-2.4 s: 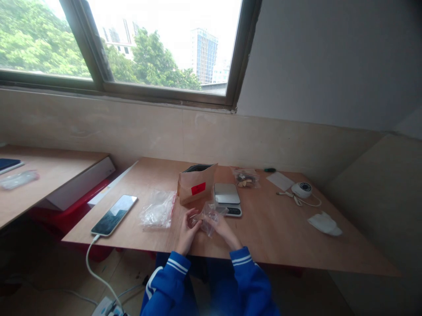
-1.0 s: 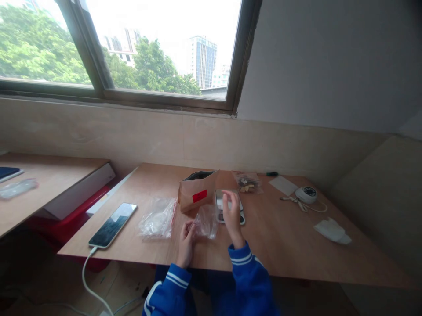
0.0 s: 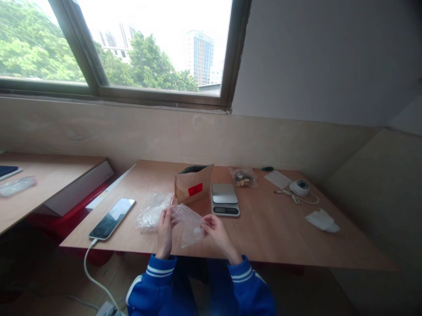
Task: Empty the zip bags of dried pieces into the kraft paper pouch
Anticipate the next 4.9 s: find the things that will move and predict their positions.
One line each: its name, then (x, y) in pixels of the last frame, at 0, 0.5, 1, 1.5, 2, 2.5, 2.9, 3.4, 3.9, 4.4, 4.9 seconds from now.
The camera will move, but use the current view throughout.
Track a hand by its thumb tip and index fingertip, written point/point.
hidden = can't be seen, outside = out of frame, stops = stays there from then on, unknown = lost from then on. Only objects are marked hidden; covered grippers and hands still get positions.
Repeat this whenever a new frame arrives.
clear zip bag: (188, 225) (184, 214) (181, 205) (170, 207) (155, 208) (154, 209) stops
clear zip bag with pale and dark pieces: (244, 178) (244, 178) (244, 178) (244, 178) (244, 178) (243, 178) (249, 184) (202, 225) (195, 225) (198, 226) (219, 221)
right hand: (200, 224)/(203, 222) (205, 209)/(202, 210) (194, 210)/(197, 200) (185, 215)/(186, 207) (216, 196)/(215, 192) (243, 185)/(242, 179) (250, 188)/(249, 187) (212, 214)/(212, 208) (199, 224)/(197, 222) (200, 223)/(199, 227) (232, 206)/(231, 209)

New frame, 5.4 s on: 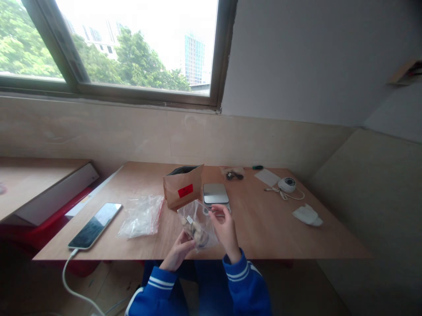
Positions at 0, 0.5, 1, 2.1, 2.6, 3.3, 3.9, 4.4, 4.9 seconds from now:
clear zip bag with pale and dark pieces: (196, 226) (194, 227) (192, 225) (184, 220) (184, 219) (184, 217) (184, 219) (185, 220) (187, 220)
pale round dried mushroom: hidden hidden hidden (195, 166) (184, 171) hidden hidden hidden hidden
left hand: (195, 239)/(197, 224) (194, 232)/(193, 216) (190, 230)/(190, 219) (184, 226)/(185, 217) (184, 226)/(184, 217) (180, 223)/(184, 215) (184, 223)/(188, 219) stops

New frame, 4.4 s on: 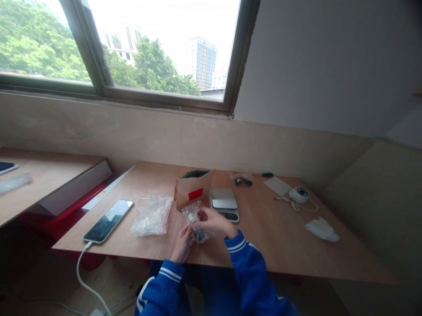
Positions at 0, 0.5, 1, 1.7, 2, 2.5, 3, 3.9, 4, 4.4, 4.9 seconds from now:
tan dried piece: hidden hidden (218, 188) (199, 173) (198, 173) (200, 172) hidden hidden hidden hidden hidden
small dark dried piece: hidden hidden (196, 233) (196, 234) (196, 234) (197, 234) (196, 231) (201, 229) (201, 218) (204, 167) hidden

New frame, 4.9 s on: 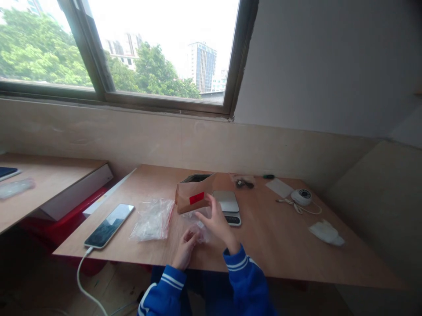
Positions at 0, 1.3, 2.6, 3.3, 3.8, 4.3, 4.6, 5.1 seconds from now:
clear zip bag with pale and dark pieces: (196, 227) (157, 216) (154, 222) stops
clear zip bag with brown and dark pieces: (244, 182) (245, 180) (231, 268) (201, 275) (211, 276) (224, 250) (224, 237) (212, 225)
left hand: (199, 233)/(198, 224) (155, 220)/(152, 210) (220, 256)/(218, 263) (209, 259)/(209, 259) (212, 256)/(214, 266) (215, 260)/(213, 276) (211, 253)/(211, 247) (213, 233)/(212, 227)
right hand: (200, 211)/(205, 196) (245, 186)/(244, 186) (236, 227)/(232, 226) (201, 254)/(203, 252) (210, 257)/(211, 262) (233, 228)/(232, 232) (233, 219)/(231, 221) (224, 218)/(220, 218)

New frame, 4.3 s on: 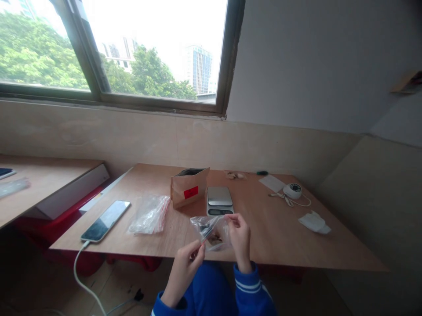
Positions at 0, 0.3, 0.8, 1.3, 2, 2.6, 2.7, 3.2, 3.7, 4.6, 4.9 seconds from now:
clear zip bag with brown and dark pieces: (212, 232) (213, 222) (203, 214) (197, 215) (199, 214) (199, 209) (200, 210) (198, 210) (199, 210) (204, 212) (202, 209)
black dried piece: hidden hidden hidden hidden hidden (206, 181) (203, 173) (187, 175) hidden hidden hidden
left hand: (206, 244)/(204, 259) (203, 240)/(204, 236) (206, 223)/(206, 219) (204, 223)/(204, 223) (203, 222)/(205, 223) (200, 218)/(201, 216) (200, 218)/(201, 216) (200, 218)/(200, 213) (199, 218)/(199, 213) (202, 222)/(203, 217) (200, 220)/(202, 217)
right hand: (224, 216)/(223, 221) (223, 208)/(222, 211) (215, 208)/(212, 208) (199, 214)/(197, 214) (202, 214)/(202, 211) (210, 180)/(210, 177) (208, 173)/(208, 170) (192, 173)/(188, 172) (201, 177)/(194, 171) (204, 220)/(201, 214) (209, 212)/(208, 208)

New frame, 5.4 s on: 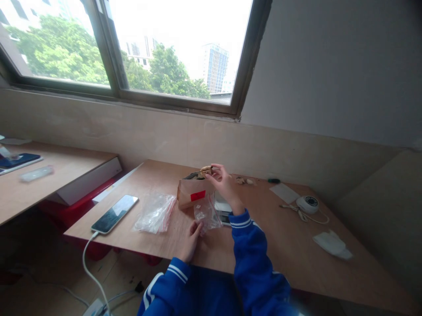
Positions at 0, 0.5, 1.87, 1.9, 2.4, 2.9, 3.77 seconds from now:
clear zip bag with brown and dark pieces: (207, 213) (207, 215) (206, 216) (206, 217) (213, 223) (210, 223) (149, 204)
kraft paper pouch with red label: (196, 191) (196, 191) (196, 191) (196, 191) (196, 191) (200, 201) (197, 201)
right hand: (207, 175)/(210, 168) (207, 173)/(204, 171) (216, 205)/(217, 201) (214, 209)/(217, 203) (222, 228)/(223, 218) (221, 229)/(219, 224) (211, 210)/(206, 203)

